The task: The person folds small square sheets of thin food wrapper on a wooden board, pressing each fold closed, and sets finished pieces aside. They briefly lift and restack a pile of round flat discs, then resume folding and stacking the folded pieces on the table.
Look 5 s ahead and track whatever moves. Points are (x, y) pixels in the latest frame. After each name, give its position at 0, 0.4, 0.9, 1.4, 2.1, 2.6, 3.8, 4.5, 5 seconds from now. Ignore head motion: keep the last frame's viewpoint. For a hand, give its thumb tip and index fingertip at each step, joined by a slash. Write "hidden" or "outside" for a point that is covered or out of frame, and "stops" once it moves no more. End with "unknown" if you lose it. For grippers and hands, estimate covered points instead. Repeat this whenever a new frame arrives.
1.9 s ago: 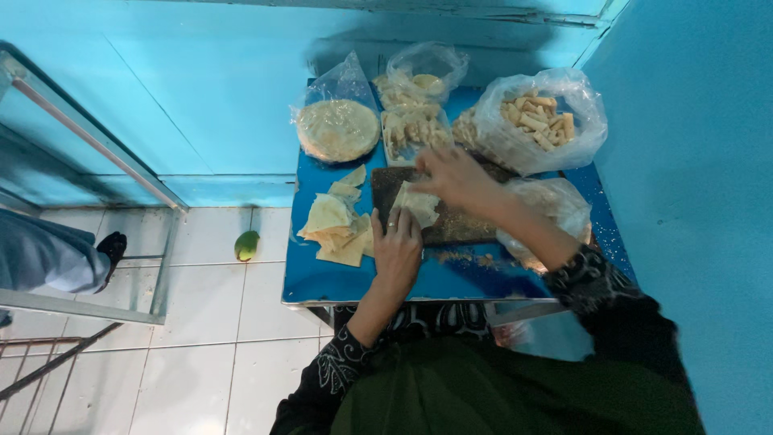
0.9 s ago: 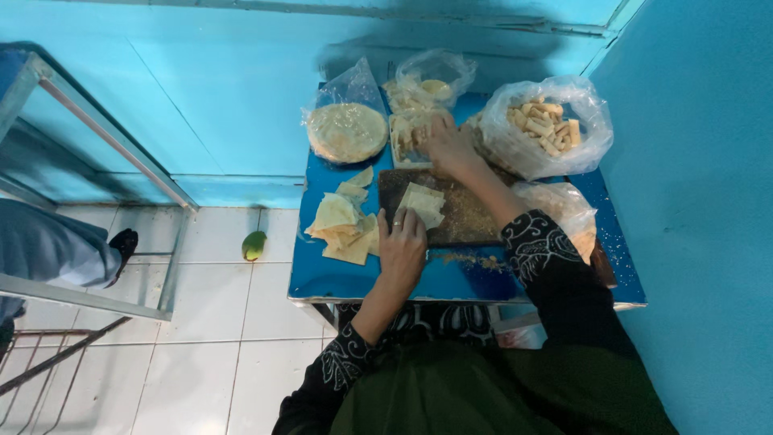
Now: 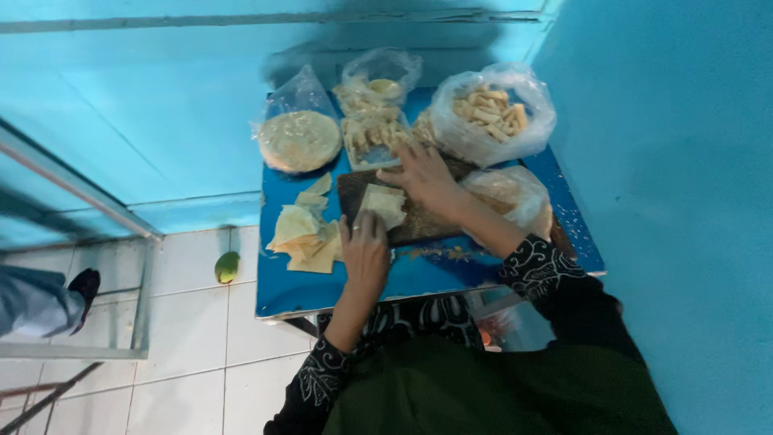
left hand: (379, 233)/(377, 215) (371, 229)/(374, 219) (360, 232)/(359, 222) (368, 232)/(360, 231) (364, 233)/(364, 217) (374, 223)/(373, 213) (374, 232)/(371, 224) (373, 221)/(365, 219) (372, 220)/(366, 217)
right hand: (405, 177)/(374, 171) (496, 205)/(481, 177) (497, 224)/(483, 193) (460, 207)/(465, 192) (399, 216)/(406, 206) (397, 217)/(397, 208) (398, 230)/(391, 219) (384, 220)/(391, 210) (389, 220)/(394, 213)

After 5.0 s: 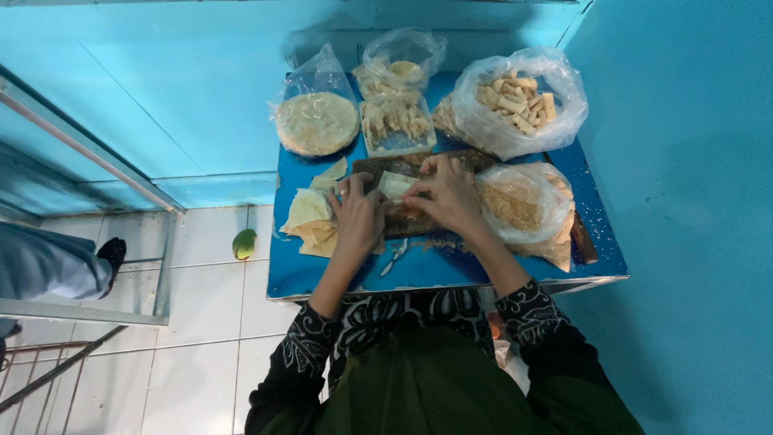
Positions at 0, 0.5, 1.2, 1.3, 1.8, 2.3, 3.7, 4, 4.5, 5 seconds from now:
thin pale wrapper sheet: (395, 191) (394, 189) (393, 184) (393, 182) (388, 184) (394, 188) (393, 217) stops
left hand: (388, 206)/(383, 202) (388, 206)/(384, 200) (387, 193)/(380, 189) (387, 196)/(384, 188) (386, 203)/(377, 175) (387, 203)/(374, 181) (382, 232)/(381, 230) stops
right hand: (406, 206)/(412, 199) (404, 205)/(407, 197) (403, 200)/(411, 193) (401, 198)/(409, 194) (398, 189)/(405, 185) (399, 188)/(410, 176) (426, 165)/(418, 150) (428, 151)/(426, 149) (424, 226)/(392, 215) (410, 230)/(404, 216)

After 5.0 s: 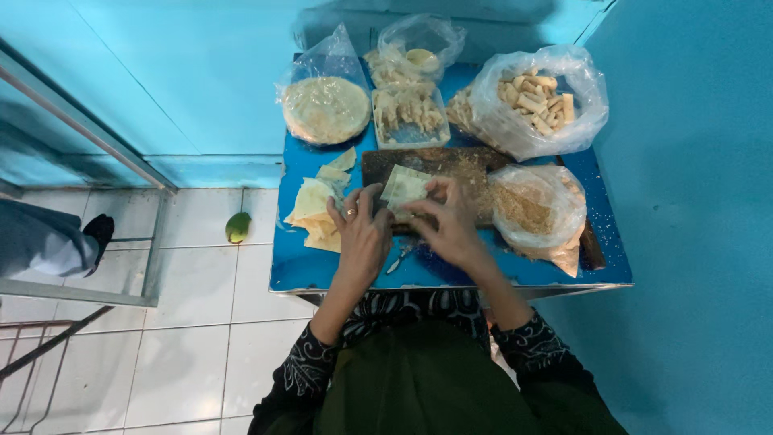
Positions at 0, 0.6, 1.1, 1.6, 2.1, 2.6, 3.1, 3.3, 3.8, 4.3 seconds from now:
thin pale wrapper sheet: (401, 211) (401, 220) (403, 220) (400, 222) (398, 227) (398, 226) (398, 226) (399, 225) (397, 226) (393, 218)
right hand: (414, 223)/(408, 208) (449, 149)/(436, 140) (443, 159)/(418, 156) (419, 229)/(395, 217) (407, 245)/(410, 230) (407, 236)/(412, 233) (408, 235)/(411, 227) (407, 234)/(411, 229) (404, 234)/(406, 228) (400, 219)/(405, 209)

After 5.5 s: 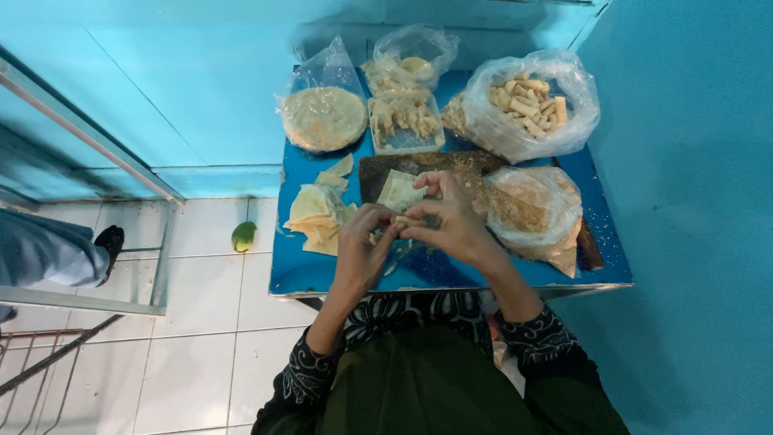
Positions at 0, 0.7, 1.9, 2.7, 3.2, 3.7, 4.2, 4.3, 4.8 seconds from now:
thin pale wrapper sheet: (397, 224) (403, 208) (389, 222) (382, 221) (386, 225) (383, 227) (397, 229) stops
left hand: (400, 224)/(396, 217) (389, 217)/(392, 204) (390, 228)/(383, 209) (388, 225)/(371, 198) (383, 227)/(381, 213) (384, 229)/(371, 208) (388, 235)/(391, 224) stops
right hand: (406, 236)/(415, 219) (411, 212)/(416, 184) (409, 230)/(416, 211) (414, 225)/(424, 197) (420, 214)/(433, 182) (427, 211)/(439, 177) (413, 220)/(419, 187) (408, 225)/(413, 191) (402, 230)/(413, 204)

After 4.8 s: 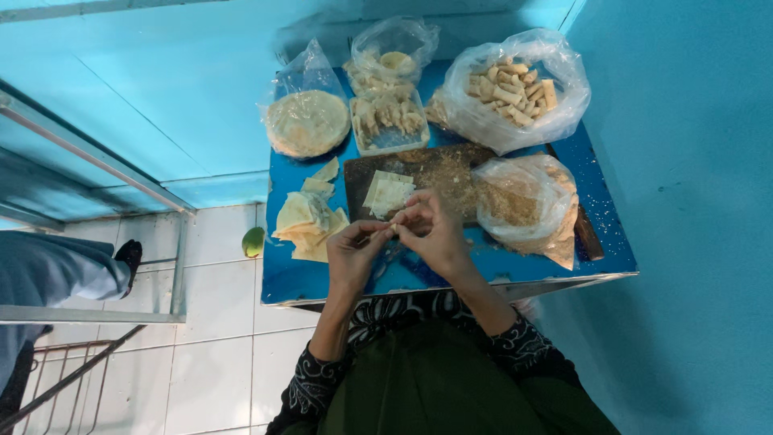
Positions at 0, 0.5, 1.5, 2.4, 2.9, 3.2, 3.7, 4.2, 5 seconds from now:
thin pale wrapper sheet: (394, 228) (405, 214) hidden hidden hidden hidden hidden hidden hidden
left hand: (389, 234)/(388, 225) (393, 224)/(394, 213) (382, 212)/(374, 212) (387, 202)/(382, 203) (386, 197)/(388, 181) (390, 196)/(386, 182) (395, 200)/(386, 193) (393, 196)/(387, 195) (391, 194)/(385, 191)
right hand: (400, 226)/(410, 200) (411, 215)/(410, 181) (524, 214)/(507, 181) (417, 183)/(421, 168) (412, 182)/(416, 177) (413, 188)/(422, 182) (410, 186)/(416, 177) (409, 179)/(407, 174) (406, 198)/(402, 190)

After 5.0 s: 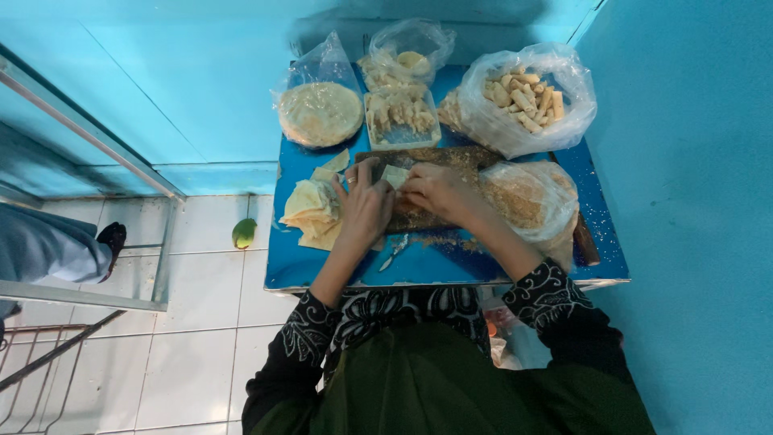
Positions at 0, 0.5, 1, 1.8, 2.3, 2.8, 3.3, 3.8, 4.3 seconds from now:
thin pale wrapper sheet: hidden hidden hidden hidden hidden (396, 188) (396, 188) (396, 188) (423, 160)
left hand: (392, 194)/(387, 191) (391, 193)/(386, 190) (390, 198)/(386, 194) (389, 190)/(382, 183) (386, 193)/(381, 187) (380, 170)/(371, 165) (377, 197)/(366, 192) (381, 185)/(379, 180) (404, 155)/(403, 139)
right hand: (407, 199)/(404, 190) (405, 192)/(403, 186) (408, 196)/(406, 189) (402, 194)/(404, 185) (405, 193)/(409, 187) (392, 174)/(400, 172) (395, 183)/(400, 178) (555, 94)/(556, 68) (510, 211)/(510, 200)

